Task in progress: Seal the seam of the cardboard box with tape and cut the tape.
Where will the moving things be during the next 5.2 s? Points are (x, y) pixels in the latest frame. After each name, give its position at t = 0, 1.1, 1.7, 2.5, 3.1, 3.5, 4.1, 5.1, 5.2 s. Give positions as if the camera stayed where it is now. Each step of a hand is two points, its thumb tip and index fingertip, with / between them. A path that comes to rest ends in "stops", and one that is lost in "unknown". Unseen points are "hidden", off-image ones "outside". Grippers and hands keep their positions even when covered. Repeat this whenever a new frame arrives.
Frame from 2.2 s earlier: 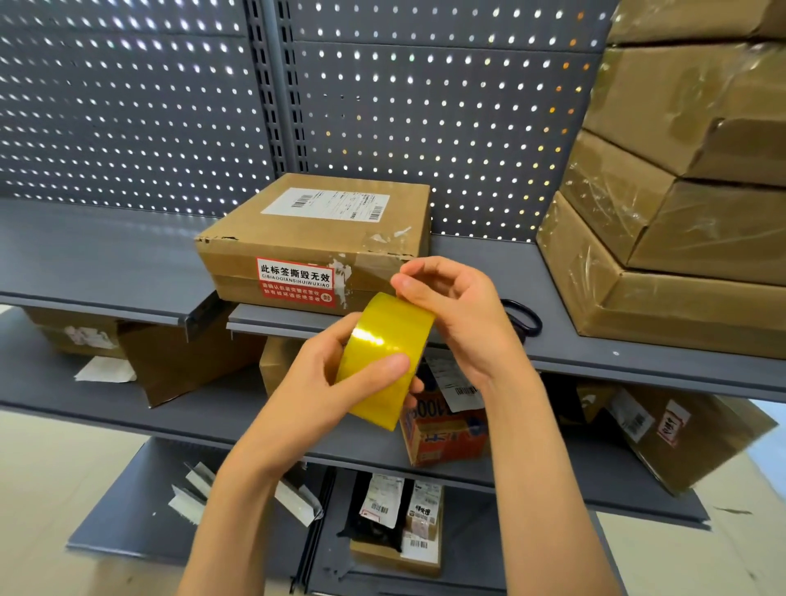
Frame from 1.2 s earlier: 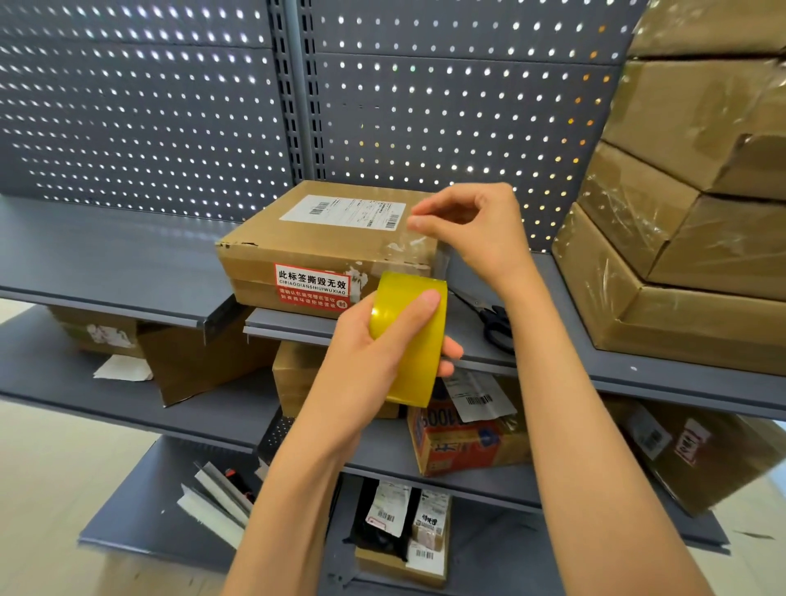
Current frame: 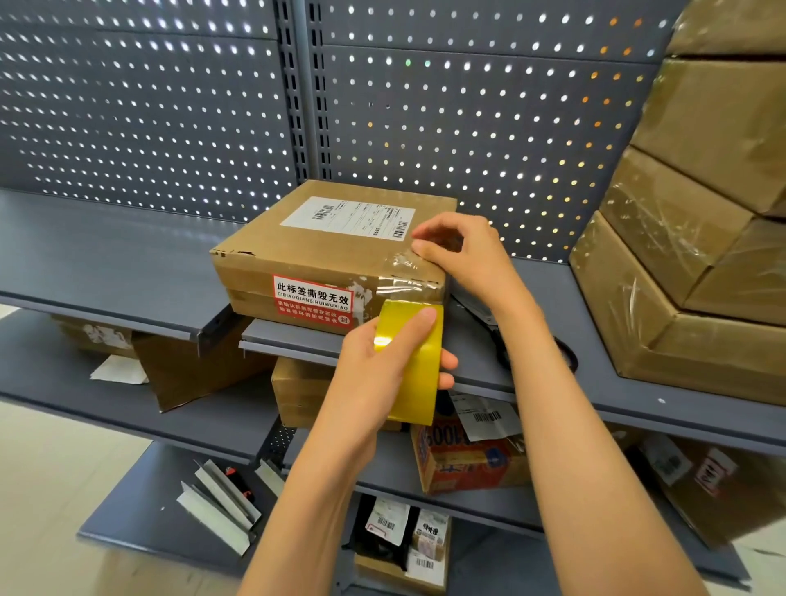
yellow tape roll: (410, 361) (402, 390) (404, 397) (408, 402) (419, 404) (423, 407) (423, 408) (414, 416) (410, 421)
black-handled scissors: (499, 335) (499, 335) (513, 339) (516, 310) (557, 380) (557, 396) (507, 354) (498, 368) (495, 373)
left hand: (436, 306)/(444, 324) (428, 343)/(436, 360) (431, 339)/(433, 360) (431, 340)/(433, 361) (426, 339)/(435, 358) (425, 342)/(431, 361) (426, 343)/(434, 361) (427, 355)/(430, 373) (422, 362)/(426, 380)
right hand: (414, 245)/(409, 237) (410, 243)/(383, 236) (523, 332)/(531, 320) (506, 335)/(527, 320) (548, 414)/(550, 378) (553, 426)/(546, 395) (503, 372)/(505, 363) (496, 389)/(503, 375) (487, 393)/(500, 380)

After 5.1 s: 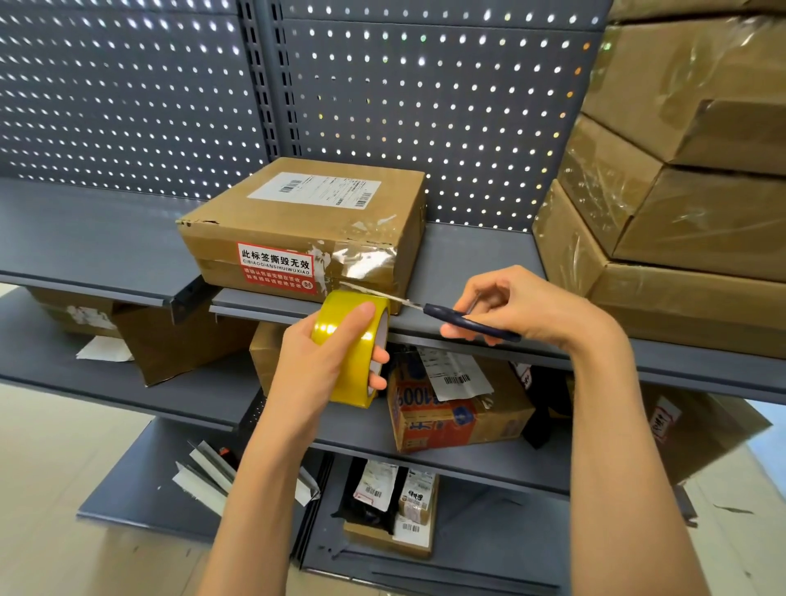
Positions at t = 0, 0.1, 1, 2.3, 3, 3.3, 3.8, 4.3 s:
yellow tape roll: (351, 348) (350, 353) (315, 342) (223, 228) (117, 219) (137, 239) (125, 239) (125, 239)
black-handled scissors: (440, 313) (438, 319) (463, 254) (487, 309) stops
left hand: (372, 302)/(377, 320) (369, 309)/(374, 326) (330, 310)/(343, 321) (276, 208)/(255, 215) (140, 234)/(136, 212) (157, 274)/(145, 252) (189, 191)/(213, 175) (362, 238)/(369, 219)
right hand: (437, 332)/(451, 325) (432, 337)/(448, 330) (464, 271)/(477, 268) (426, 199)/(433, 201) (243, 163)/(264, 164) (234, 175)/(253, 176) (274, 173)/(287, 182) (365, 232)/(374, 209)

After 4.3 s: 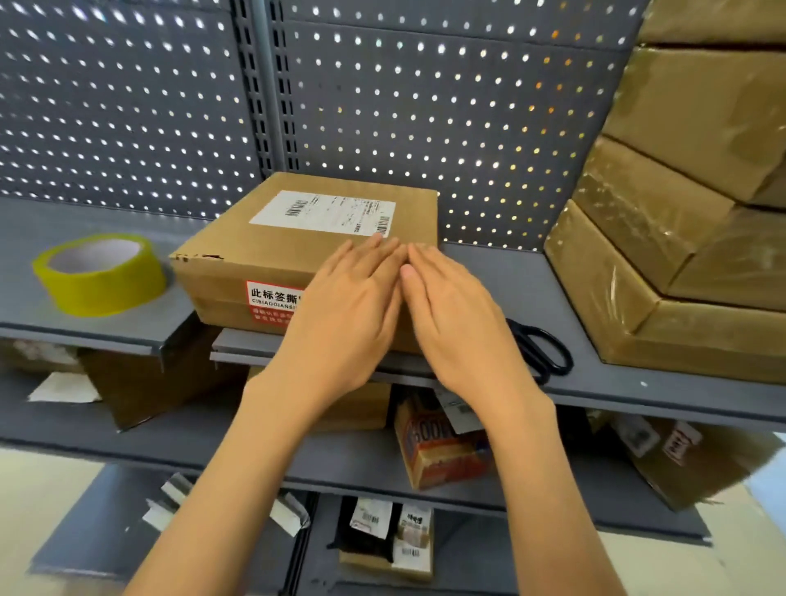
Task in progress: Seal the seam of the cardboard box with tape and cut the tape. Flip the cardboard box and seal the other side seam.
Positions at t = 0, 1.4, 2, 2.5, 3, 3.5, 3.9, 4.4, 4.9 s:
yellow tape roll: (101, 273) (101, 273) (101, 273) (101, 273) (98, 267) (16, 213) (14, 284) outside outside
left hand: (402, 279)/(399, 251) (418, 300)/(404, 249) (254, 258)/(240, 257) (76, 238)/(78, 241) (142, 274)/(123, 269) (29, 219)/(30, 243) (28, 300)/(18, 304) outside/(12, 322) outside
right hand: (404, 271)/(405, 240) (439, 303)/(464, 245) (406, 269)/(410, 237) (205, 231)/(220, 219) (143, 228)/(166, 219) (89, 184)/(107, 168) (26, 228)/(48, 202) outside outside

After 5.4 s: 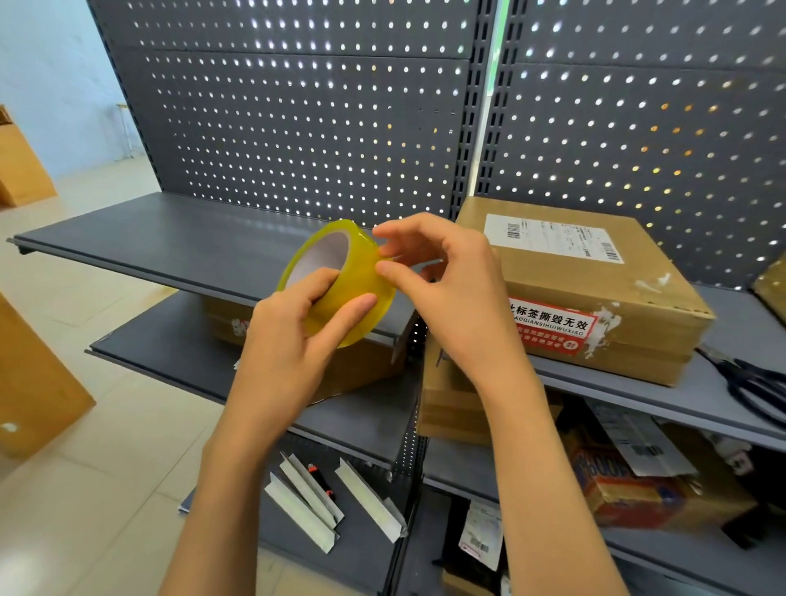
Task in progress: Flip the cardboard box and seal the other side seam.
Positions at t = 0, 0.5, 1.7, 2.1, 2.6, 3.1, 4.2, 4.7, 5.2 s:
yellow tape roll: (338, 281) (333, 288) (328, 299) (313, 297) (319, 305) (348, 331) (331, 327) (338, 334) (361, 339)
left hand: (371, 295)/(356, 306) (372, 293)/(357, 302) (373, 318)/(353, 323) (365, 334)/(340, 335) (361, 320)/(340, 331) (365, 313)/(348, 341) (364, 322)/(344, 330) (365, 330)/(343, 342) (392, 335)/(385, 323)
right hand: (379, 263)/(369, 235) (384, 255)/(366, 243) (377, 264)/(367, 267) (371, 304)/(369, 296) (367, 284)/(362, 289) (364, 269)/(359, 276) (363, 287)/(354, 280) (366, 295)/(359, 289) (379, 270)/(372, 274)

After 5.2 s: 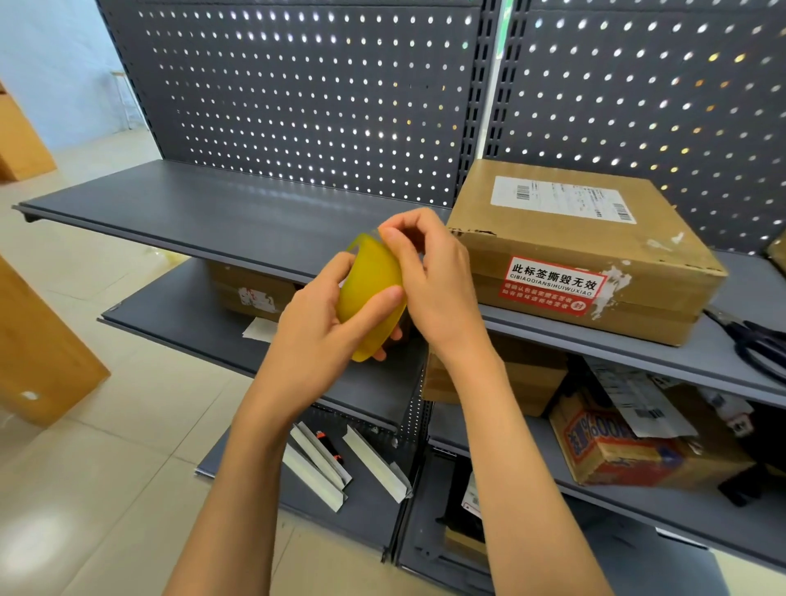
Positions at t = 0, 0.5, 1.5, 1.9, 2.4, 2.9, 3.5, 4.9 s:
yellow tape roll: (370, 295) (392, 291) (450, 306) (454, 308) (454, 309) (457, 310) (453, 340) (456, 345)
left hand: (401, 290)/(393, 279) (419, 259)/(412, 269) (475, 259)/(482, 275) (478, 260)/(485, 278) (477, 264)/(482, 280) (480, 261)/(487, 282) (479, 298)/(482, 332) (487, 294)/(489, 312)
right hand: (386, 228)/(380, 232) (418, 180)/(410, 182) (469, 177)/(462, 180) (469, 191)/(462, 196) (474, 193)/(475, 171) (451, 218)/(439, 202) (450, 220)/(442, 197) (781, 333)/outside

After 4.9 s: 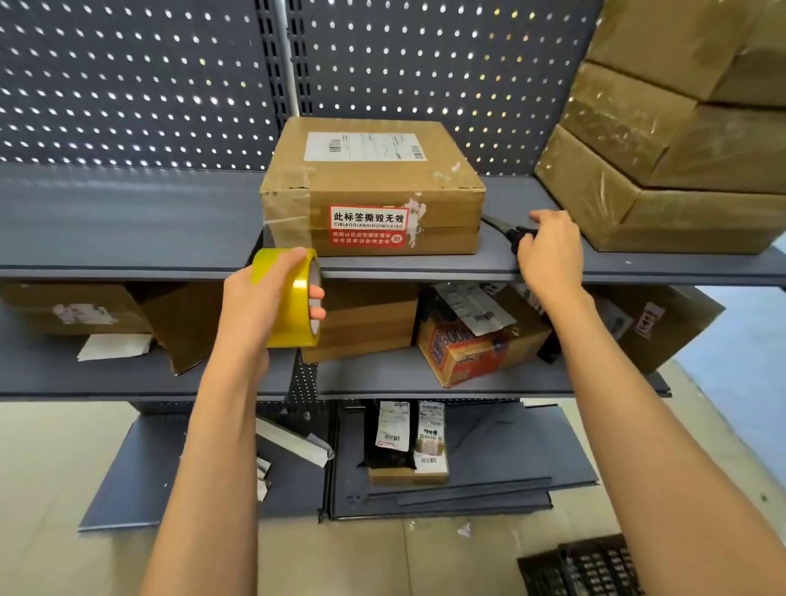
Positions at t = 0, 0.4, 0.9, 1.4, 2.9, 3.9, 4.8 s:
yellow tape roll: (287, 297) (290, 298) (289, 300) (289, 303) (290, 309) (406, 307) (451, 284)
black-handled scissors: (518, 237) (518, 232) (523, 184) (394, 257) (354, 259) (536, 210) (595, 243)
left hand: (303, 245)/(311, 261) (301, 243)/(307, 262) (301, 248)/(308, 264) (304, 251)/(311, 264) (306, 261)/(311, 275) (428, 272)/(431, 288) (481, 262)/(471, 278)
right hand: (533, 230)/(537, 212) (520, 236)/(550, 230) (519, 190)/(525, 203) (376, 284)/(414, 261) (359, 278)/(380, 266) (516, 220)/(542, 229) (483, 202)/(482, 234)

